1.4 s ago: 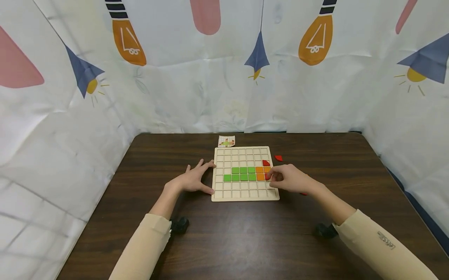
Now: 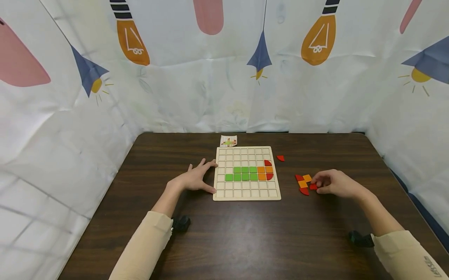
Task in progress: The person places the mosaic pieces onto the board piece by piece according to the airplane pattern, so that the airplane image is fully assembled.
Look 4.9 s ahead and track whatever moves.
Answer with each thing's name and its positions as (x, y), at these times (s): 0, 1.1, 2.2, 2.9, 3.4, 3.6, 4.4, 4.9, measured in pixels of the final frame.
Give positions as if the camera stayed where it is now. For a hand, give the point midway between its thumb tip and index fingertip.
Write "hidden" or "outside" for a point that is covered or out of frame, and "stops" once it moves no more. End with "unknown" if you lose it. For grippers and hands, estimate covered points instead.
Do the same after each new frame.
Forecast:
red quarter-circle tile: (314, 187) (313, 188) (313, 187) (312, 183) (302, 183) (296, 182) (269, 180) (257, 178)
right hand: (310, 189) (309, 190) (309, 190) (310, 186) (300, 185) (293, 184) (265, 182) (252, 180)

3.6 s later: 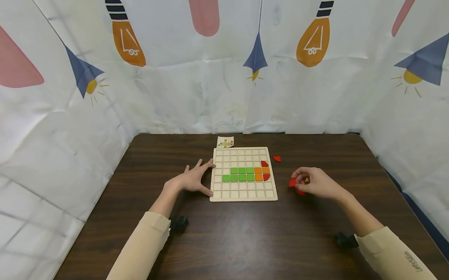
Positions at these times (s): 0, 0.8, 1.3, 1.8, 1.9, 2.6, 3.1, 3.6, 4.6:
red quarter-circle tile: (293, 183) (266, 181) (254, 179) (244, 173) (241, 173) (233, 170) (229, 170) stops
right hand: (290, 185) (261, 183) (249, 181) (239, 175) (236, 174) (227, 170) (222, 171) (222, 172) (245, 175)

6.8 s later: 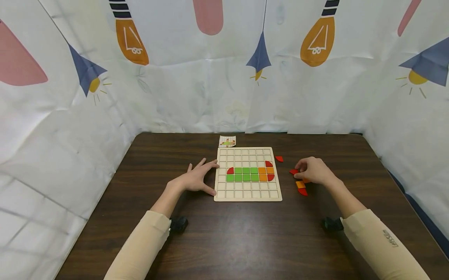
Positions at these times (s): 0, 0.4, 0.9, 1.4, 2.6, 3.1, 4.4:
red quarter-circle tile: (294, 172) (292, 169) (276, 166) (257, 166) (226, 168) (225, 173) (222, 177)
right hand: (290, 174) (289, 172) (272, 169) (252, 169) (220, 170) (218, 176) (216, 181)

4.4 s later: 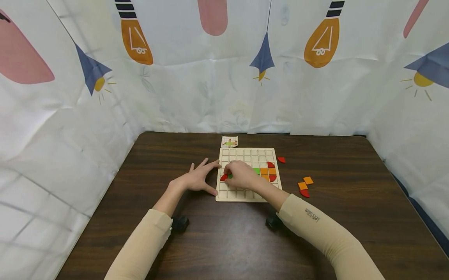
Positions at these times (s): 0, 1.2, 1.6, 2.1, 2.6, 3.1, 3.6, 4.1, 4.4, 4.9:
orange square tile: (309, 180) (309, 180) (309, 180) (309, 180) (309, 180) (309, 181) (308, 180) (307, 177) (302, 175) (288, 176)
right hand: (218, 180) (231, 181) (249, 177) (275, 175) (295, 176) (305, 181) (305, 183) (303, 180) (298, 177) (284, 178)

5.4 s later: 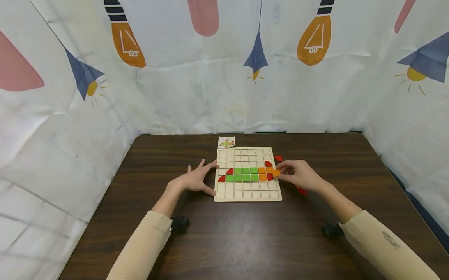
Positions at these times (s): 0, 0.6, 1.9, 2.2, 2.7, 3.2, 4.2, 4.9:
orange square tile: (276, 173) (268, 169) (250, 163) (247, 163) stops
right hand: (272, 175) (264, 171) (243, 164) (240, 164) (238, 165) (240, 164) (263, 159) (273, 159)

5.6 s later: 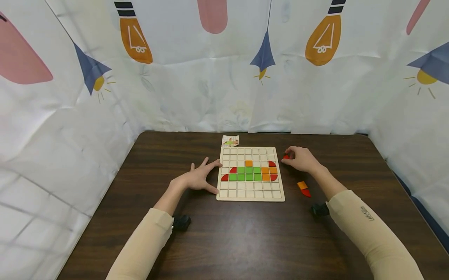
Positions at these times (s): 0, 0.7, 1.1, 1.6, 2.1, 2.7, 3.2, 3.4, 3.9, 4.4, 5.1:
red quarter-circle tile: (286, 156) (285, 156) (279, 152) (270, 153) (259, 155) (253, 156) (249, 156) stops
right hand: (279, 158) (281, 158) (276, 154) (265, 154) (254, 157) (247, 157) (243, 157) (243, 157) (245, 157) (248, 157) (266, 167)

